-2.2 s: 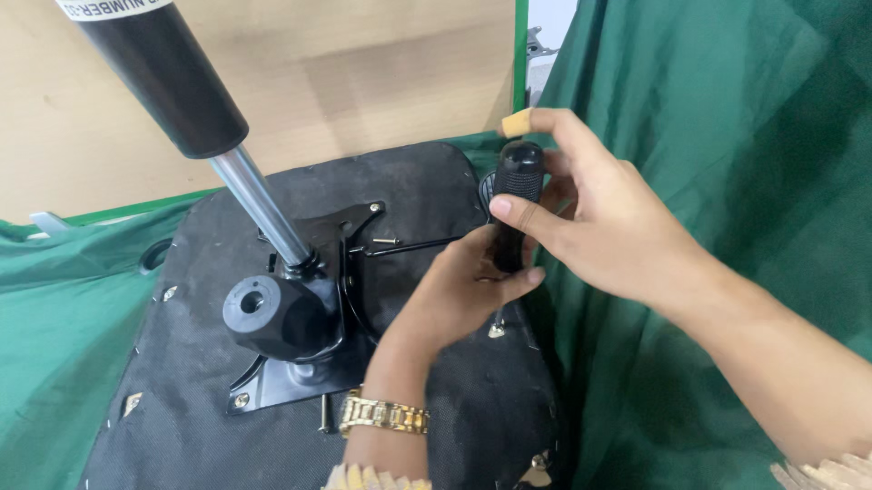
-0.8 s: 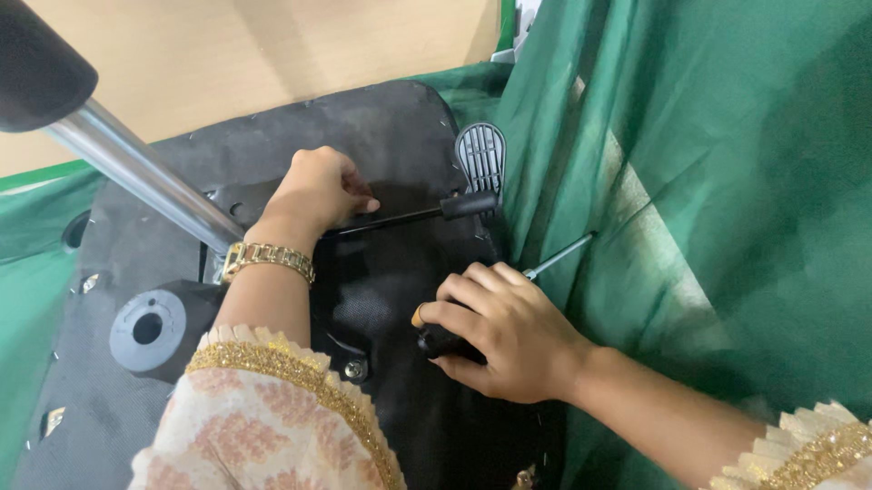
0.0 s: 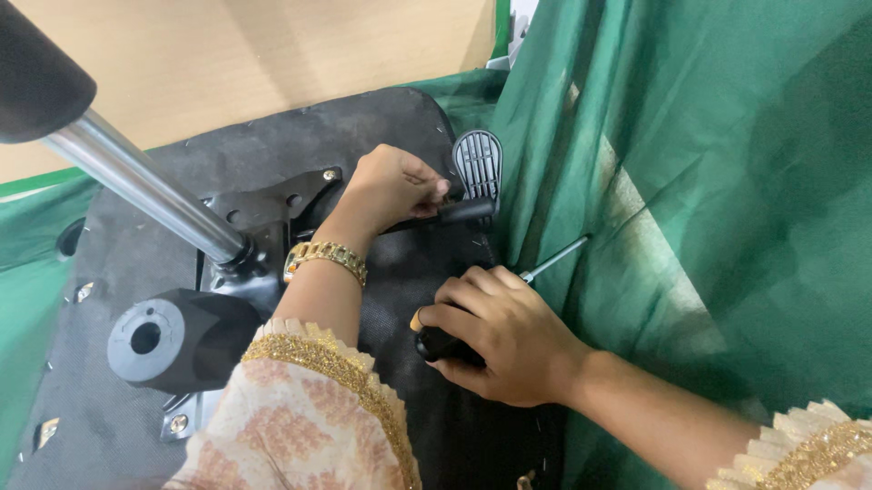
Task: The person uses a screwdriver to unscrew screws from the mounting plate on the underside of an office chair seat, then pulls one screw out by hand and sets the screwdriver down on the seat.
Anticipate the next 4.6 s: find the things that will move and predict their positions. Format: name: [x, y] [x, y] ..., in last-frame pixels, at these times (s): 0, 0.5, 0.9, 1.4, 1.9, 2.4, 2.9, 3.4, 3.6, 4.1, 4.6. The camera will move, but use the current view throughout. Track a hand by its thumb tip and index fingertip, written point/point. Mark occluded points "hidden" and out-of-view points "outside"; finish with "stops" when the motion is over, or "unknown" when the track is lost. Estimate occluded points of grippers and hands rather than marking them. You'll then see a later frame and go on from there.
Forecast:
black-handled screwdriver: [486, 305] [488, 303] [488, 304] [510, 105] [487, 50] [485, 51] [475, 41] [439, 43] [437, 49] [439, 46] [452, 47]
left hand: [445, 185]/[440, 191] [445, 187]/[450, 190] [451, 196]/[438, 196] [443, 198]/[445, 180] [452, 192]/[448, 179] [453, 194]/[450, 180] [453, 197]/[449, 183] [452, 197]/[448, 189] [451, 196]/[452, 187] [445, 196]/[453, 184] [423, 188]/[456, 177]
right hand: [438, 365]/[423, 321] [439, 363]/[424, 321] [438, 365]/[426, 320] [482, 132]/[473, 62] [455, 41]/outside [454, 32]/outside [438, 23]/outside [422, 16]/outside [399, 29]/outside [419, 0]/outside outside

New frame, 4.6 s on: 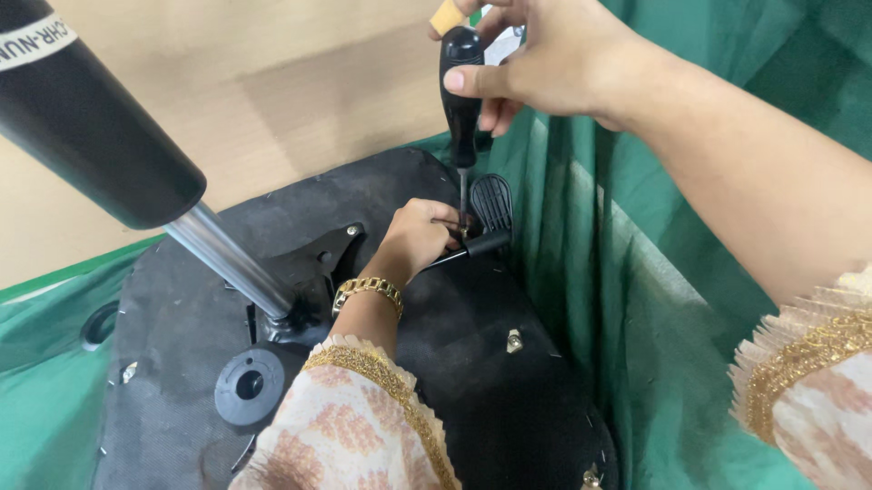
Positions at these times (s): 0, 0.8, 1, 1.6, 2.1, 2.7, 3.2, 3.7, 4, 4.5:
black-handled screwdriver: [463, 116] [459, 129] [455, 126] [446, 119] [440, 132] [448, 136] [439, 153] [437, 140] [440, 143] [445, 142]
brass screw: [463, 231] [469, 247] [474, 245] [468, 230] [462, 242] [470, 246] [463, 247] [455, 251] stops
left hand: [439, 233]/[467, 221] [437, 246]/[459, 241] [446, 253]/[462, 236] [433, 229]/[460, 209] [438, 117]/[433, 70] [436, 113]/[407, 45] [440, 139]/[412, 92] [443, 110]/[406, 62] [446, 113]/[424, 67] [447, 109]/[425, 73]
right hand: [451, 74]/[454, 36] [447, 87]/[412, 47] [438, 95]/[420, 43] [432, 83]/[413, 39] [415, 71]/[403, 44] [443, 85]/[426, 54] [435, 111]/[422, 73] [422, 78]/[409, 42] [429, 85]/[442, 62] [426, 84]/[439, 62]

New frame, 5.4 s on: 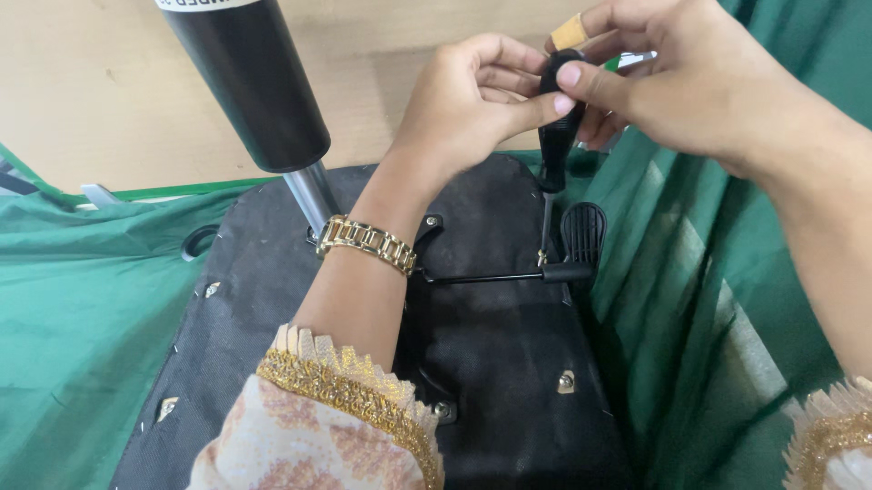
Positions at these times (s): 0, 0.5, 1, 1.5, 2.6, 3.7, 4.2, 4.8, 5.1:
black-handled screwdriver: [556, 140] [559, 148] [563, 151] stops
brass screw: [542, 259] [547, 259] [556, 254] [566, 246] [556, 254] [553, 256] [552, 257] [545, 259] [544, 259]
left hand: [563, 107]/[543, 69] [563, 117]/[544, 66] [563, 127]/[549, 79] [579, 135]/[549, 87] [585, 123]/[550, 80] [598, 130]/[554, 78] [594, 129]/[556, 81] [590, 130]/[558, 87] [590, 117]/[558, 76]
right hand: [565, 78]/[556, 57] [568, 84]/[560, 65] [571, 95]/[565, 70] [562, 101]/[562, 67] [572, 94]/[561, 63] [566, 99]/[578, 69] [567, 101]/[586, 72] [562, 105]/[581, 70] [567, 93]/[581, 64]

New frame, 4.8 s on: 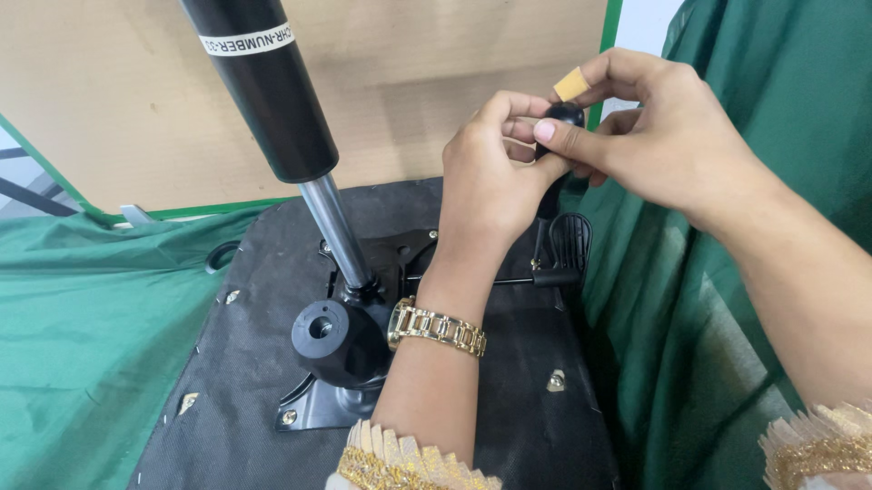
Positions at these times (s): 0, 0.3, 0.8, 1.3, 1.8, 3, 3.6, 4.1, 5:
left hand: [571, 152]/[542, 116] [570, 141]/[542, 106] [570, 141]/[537, 92] [572, 145]/[542, 90] [571, 140]/[546, 78] [575, 144]/[560, 110] [581, 153]/[555, 113] [587, 150]/[550, 119] [585, 150]/[548, 130]
right hand: [545, 132]/[561, 102] [549, 121]/[561, 97] [550, 118]/[546, 101] [547, 120]/[544, 101] [554, 122]/[547, 100] [566, 124]/[581, 102] [562, 121]/[580, 98] [558, 117]/[555, 104] [551, 127]/[565, 110]

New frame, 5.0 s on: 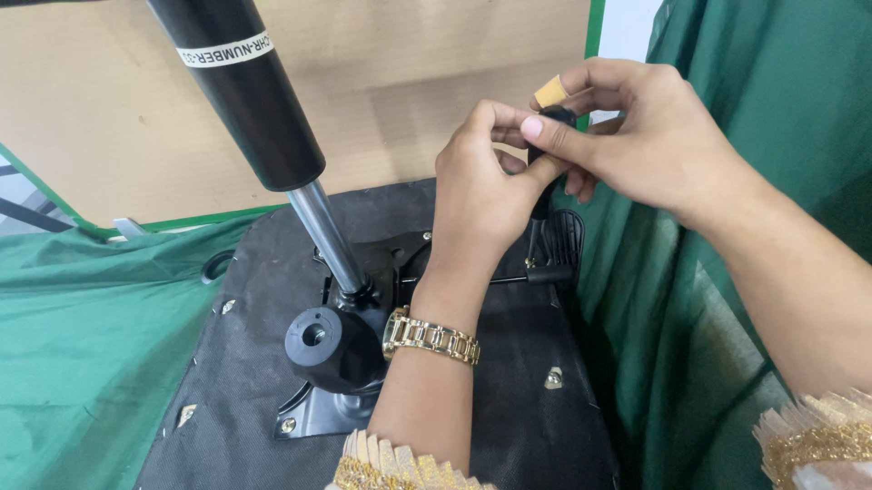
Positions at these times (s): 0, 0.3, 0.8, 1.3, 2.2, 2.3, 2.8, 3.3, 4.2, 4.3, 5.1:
brass screw: [529, 264] [531, 267] [530, 264] [531, 263] [540, 262] [542, 264] [553, 259] [540, 256] [536, 259] stops
left hand: [569, 150]/[532, 130] [551, 149]/[532, 111] [554, 144]/[519, 111] [558, 147]/[520, 119] [543, 140]/[534, 103] [538, 145]/[530, 111] [551, 153]/[525, 124] [554, 156]/[533, 112] [547, 156]/[523, 119] [550, 158]/[525, 119] [544, 159]/[499, 89]
right hand: [534, 128]/[548, 109] [548, 119]/[536, 91] [538, 123]/[528, 97] [535, 119]/[524, 99] [547, 124]/[543, 99] [541, 125]/[554, 104] [541, 124]/[522, 110] [537, 139]/[558, 107] [529, 131]/[538, 108] [523, 142]/[547, 106] [525, 127]/[515, 104]

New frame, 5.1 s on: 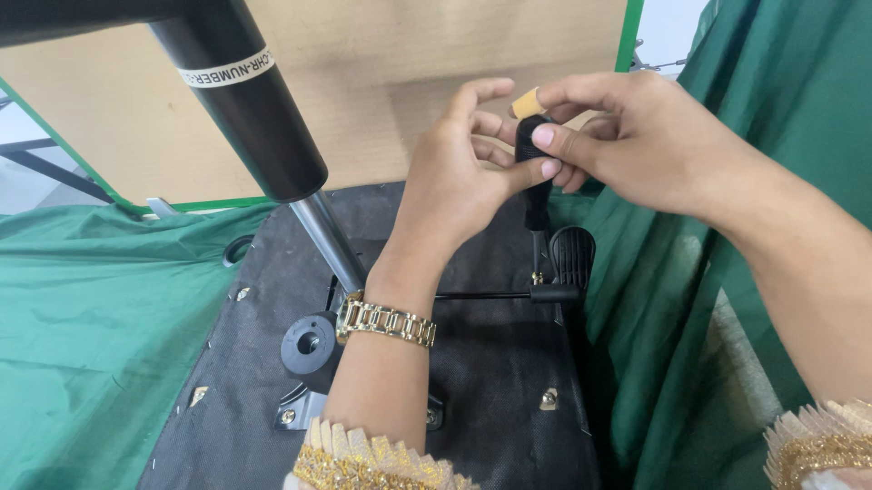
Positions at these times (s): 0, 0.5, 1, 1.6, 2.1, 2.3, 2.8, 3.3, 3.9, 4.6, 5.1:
left hand: [554, 169]/[511, 91] [555, 172]/[517, 93] [549, 167]/[519, 103] [549, 166]/[515, 109] [549, 168]/[514, 101] [560, 173]/[519, 88] [561, 178]/[528, 87] [561, 173]/[537, 128] [556, 171]/[528, 111] [559, 177]/[517, 81] [552, 174]/[534, 134]
right hand: [534, 135]/[526, 109] [543, 144]/[530, 115] [543, 141]/[539, 104] [542, 138]/[536, 114] [537, 142]/[536, 108] [540, 155]/[561, 122] [531, 154]/[562, 126] [547, 152]/[551, 134] [561, 152]/[556, 113] [542, 155]/[566, 126] [542, 153]/[564, 132]

